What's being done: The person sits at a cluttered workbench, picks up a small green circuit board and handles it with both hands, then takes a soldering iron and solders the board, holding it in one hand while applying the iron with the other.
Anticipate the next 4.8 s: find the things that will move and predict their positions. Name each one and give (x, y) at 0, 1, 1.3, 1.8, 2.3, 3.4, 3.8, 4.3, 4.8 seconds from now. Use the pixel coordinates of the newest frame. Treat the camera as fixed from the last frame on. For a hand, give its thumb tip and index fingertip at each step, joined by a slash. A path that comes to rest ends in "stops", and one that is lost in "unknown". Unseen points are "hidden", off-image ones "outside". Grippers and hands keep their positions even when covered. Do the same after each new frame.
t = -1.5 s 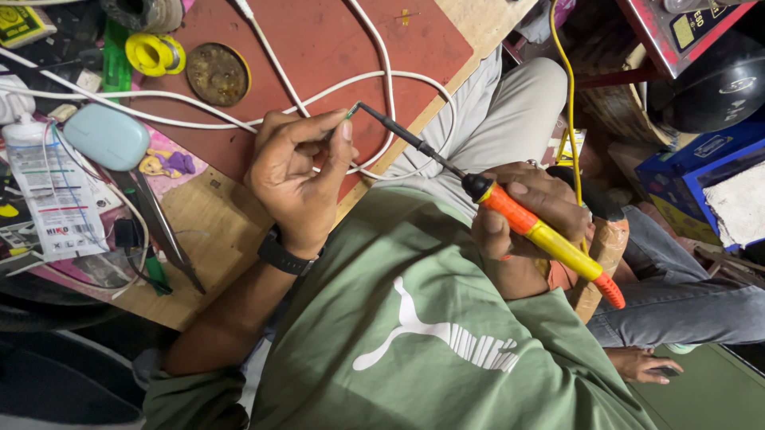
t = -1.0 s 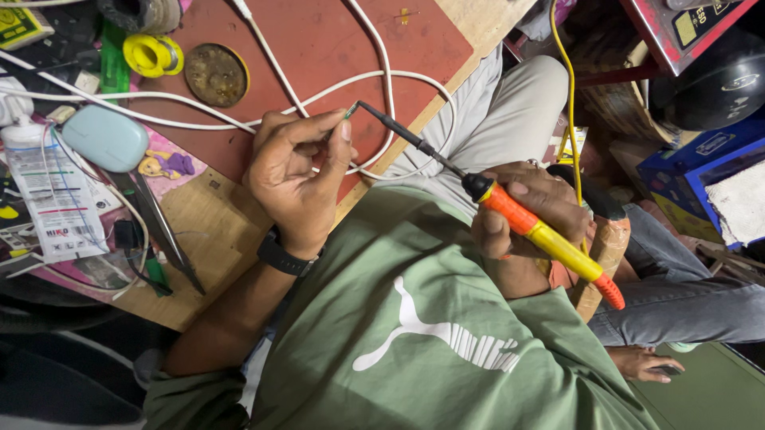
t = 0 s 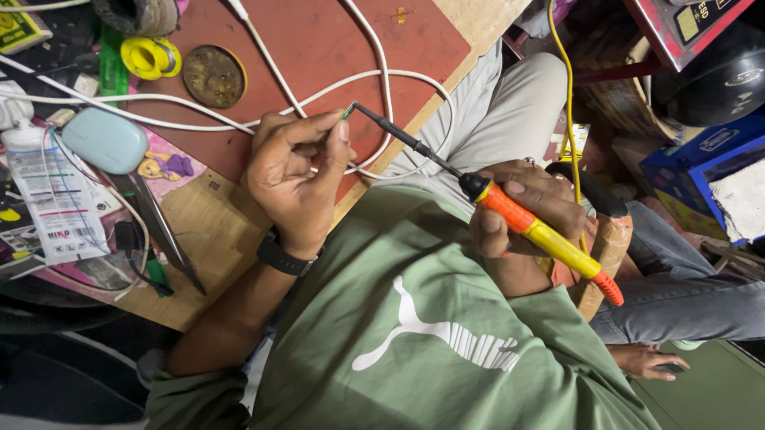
small green circuit board: (348, 111) (349, 110) (351, 110) (349, 112) (349, 110) (348, 111) (340, 111) (329, 111) (319, 111)
orange and yellow soldering iron: (494, 198) (494, 198) (501, 195) (496, 198) (499, 196) (493, 195) (468, 121) (329, 57) (530, 115)
left hand: (343, 130)/(335, 114) (342, 131)/(334, 114) (343, 130)/(335, 114) (342, 131)/(334, 114) (341, 129)/(334, 114) (340, 130)/(333, 115) (381, 182)/(370, 172) (393, 198)/(385, 193) (318, 124)/(311, 104)
right hand: (492, 207)/(525, 186) (493, 212)/(530, 190) (500, 207)/(535, 184) (492, 210)/(529, 187) (494, 204)/(527, 182) (492, 204)/(526, 186) (467, 128)/(494, 109) (318, 71)/(328, 49) (529, 130)/(547, 102)

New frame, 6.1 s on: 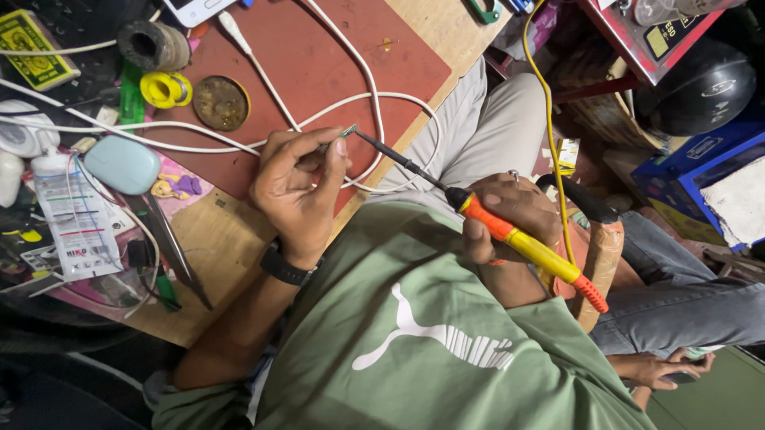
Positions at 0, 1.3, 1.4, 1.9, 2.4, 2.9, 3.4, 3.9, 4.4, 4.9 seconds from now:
right hand: (474, 214)/(497, 196) (492, 215)/(528, 200) (481, 218)/(512, 199) (477, 216)/(504, 198) stops

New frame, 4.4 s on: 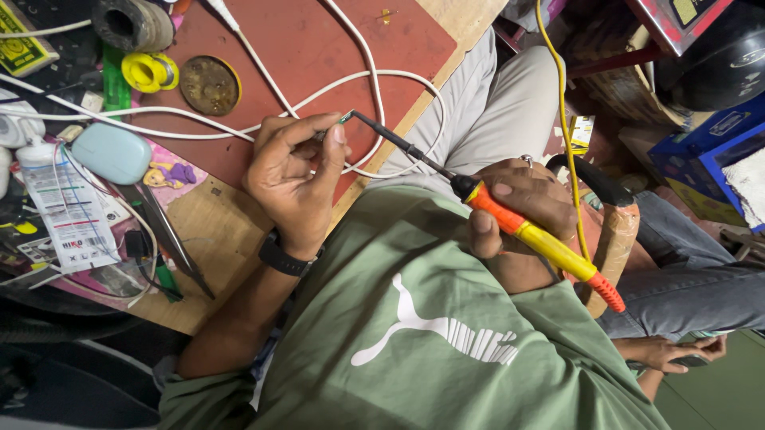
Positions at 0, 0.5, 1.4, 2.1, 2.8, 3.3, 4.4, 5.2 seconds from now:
right hand: (480, 202)/(516, 185) (480, 201)/(511, 182) (483, 199)/(520, 184) (481, 208)/(513, 193) (481, 207)/(515, 188) (477, 206)/(513, 189) (497, 212)/(596, 246) (481, 206)/(511, 187)

